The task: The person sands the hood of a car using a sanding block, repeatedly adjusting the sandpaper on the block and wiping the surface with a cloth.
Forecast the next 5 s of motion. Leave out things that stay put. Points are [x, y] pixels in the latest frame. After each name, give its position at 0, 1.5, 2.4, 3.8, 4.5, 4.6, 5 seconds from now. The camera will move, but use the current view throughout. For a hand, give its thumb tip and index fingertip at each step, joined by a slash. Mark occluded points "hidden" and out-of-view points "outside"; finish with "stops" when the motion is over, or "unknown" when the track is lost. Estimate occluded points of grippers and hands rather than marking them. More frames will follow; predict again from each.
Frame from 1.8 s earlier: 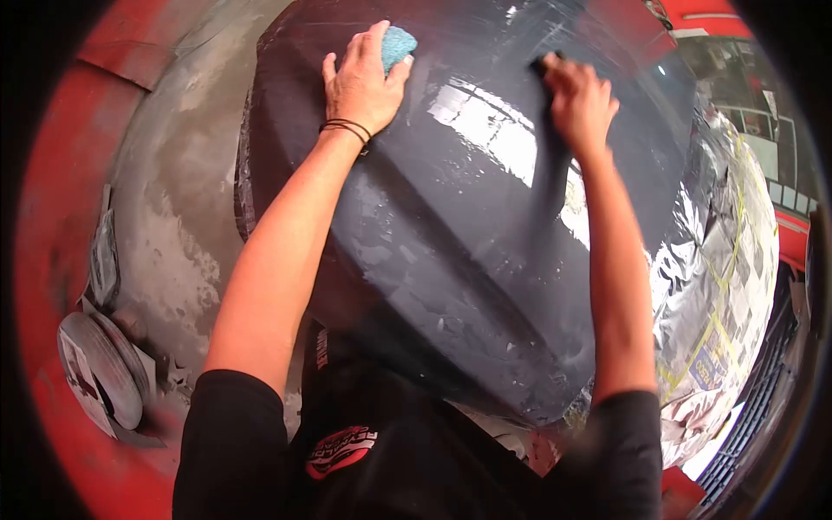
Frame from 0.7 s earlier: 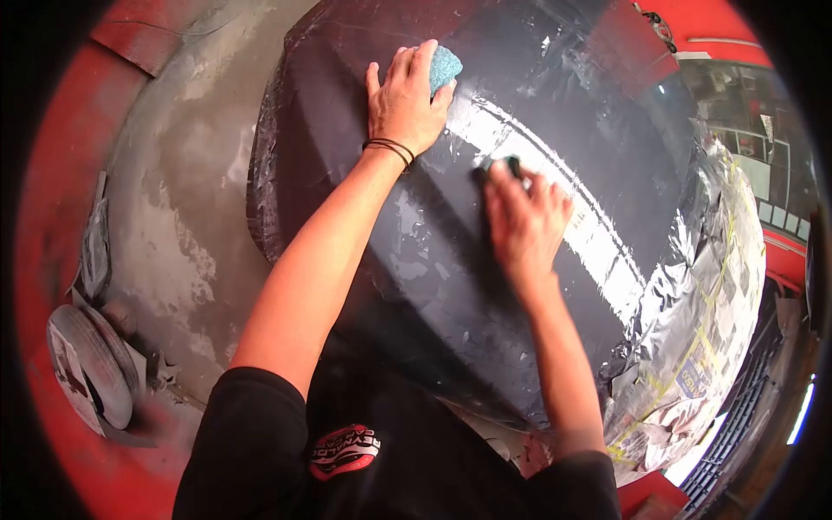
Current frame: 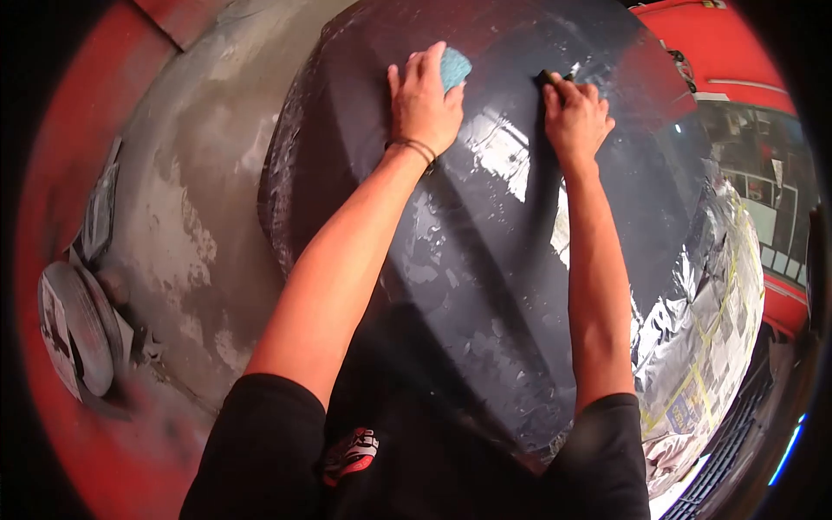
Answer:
light blue cloth: [454, 68] [454, 77] [456, 75] [455, 38] [449, 34] [451, 34] [456, 43]
green sanding block with dark sandpaper: [551, 82] [543, 119] [566, 311] [635, 339] [583, 415] [610, 381] [625, 350]
left hand: [459, 83]/[440, 45] [459, 84]/[446, 48] [467, 90]/[452, 48] [470, 55]/[455, 20] [464, 50]/[448, 17] [465, 52]/[450, 18] [469, 57]/[456, 23]
right hand: [549, 96]/[552, 84] [557, 150]/[543, 123] [571, 325]/[571, 305] [625, 341]/[636, 339] [573, 410]/[590, 408] [596, 385]/[611, 383] [613, 353]/[626, 347]

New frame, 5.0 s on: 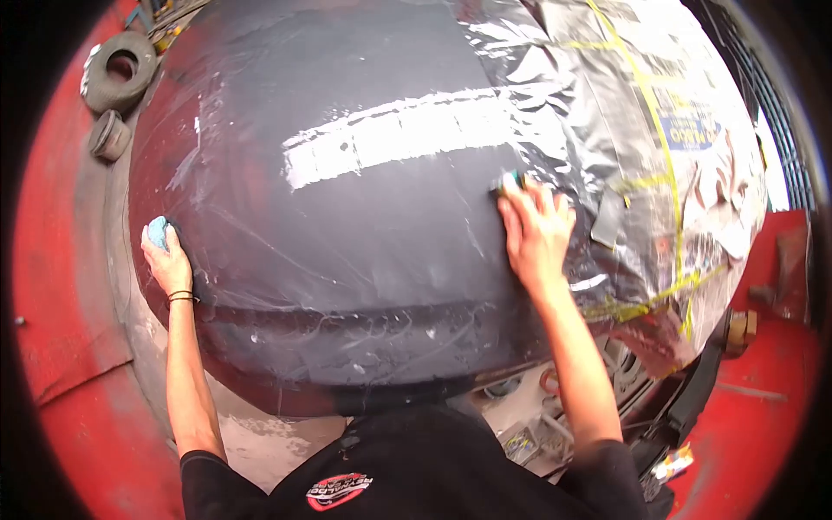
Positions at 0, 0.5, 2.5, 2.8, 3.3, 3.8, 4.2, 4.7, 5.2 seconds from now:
light blue cloth: [157, 233] [159, 235] hidden [155, 184] [164, 114] stops
green sanding block with dark sandpaper: [510, 186] [445, 68] hidden [277, 133] [257, 132] [257, 76] [234, 86] [219, 93] [211, 136]
right hand: [504, 204]/[505, 183] [447, 74]/[442, 60] unknown

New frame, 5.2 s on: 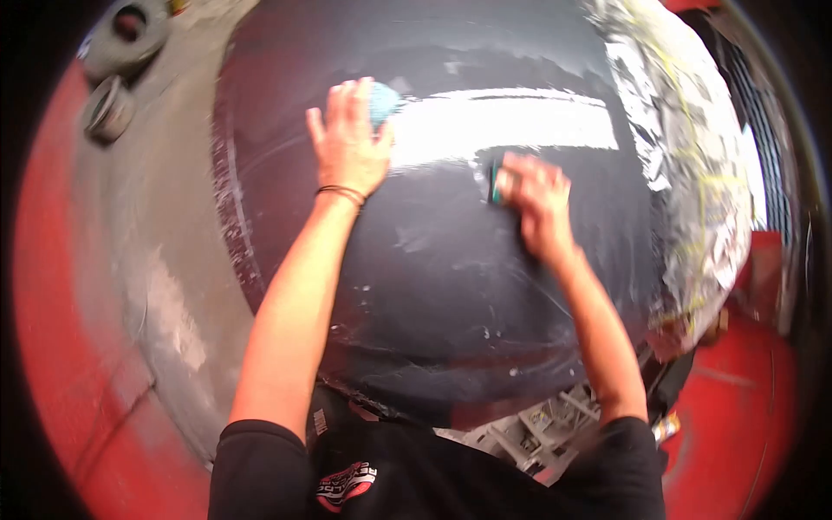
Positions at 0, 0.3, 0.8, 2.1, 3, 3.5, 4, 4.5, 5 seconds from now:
green sanding block with dark sandpaper: [501, 183] [547, 184] [579, 264] [596, 303] [618, 149] [581, 96] [517, 68] [500, 160] [524, 291]
right hand: [522, 196]/[500, 182] [559, 210]/[548, 195] [575, 286]/[581, 270] [593, 318]/[599, 307] [617, 155]/[620, 147] [578, 108]/[579, 97] [522, 89]/[517, 74] [517, 178]/[499, 159] [538, 294]/[521, 284]

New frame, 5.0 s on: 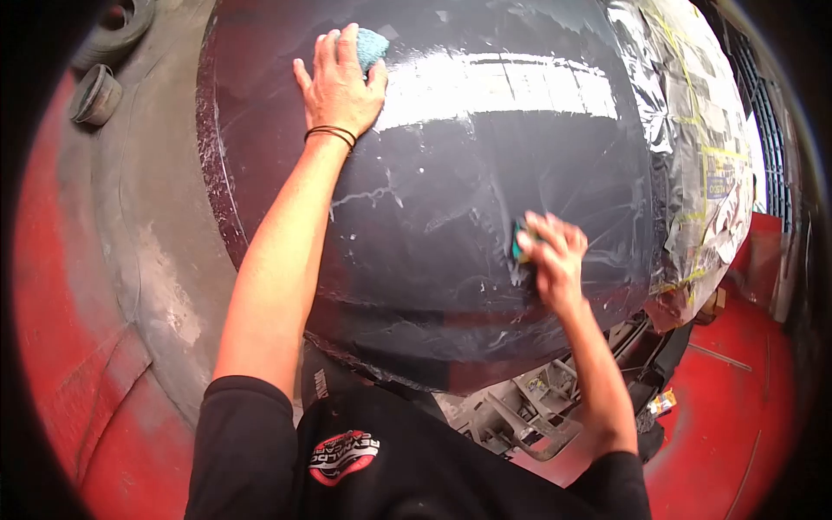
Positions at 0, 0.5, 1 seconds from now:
light blue cloth: [369, 48] [366, 51] [381, 76]
green sanding block with dark sandpaper: [521, 242] [516, 297] [540, 283]
left hand: [381, 62]/[352, 25] [380, 63]/[351, 27] [403, 94]/[371, 48]
right hand: [536, 246]/[518, 234] [528, 298]/[519, 287] [540, 294]/[548, 280]

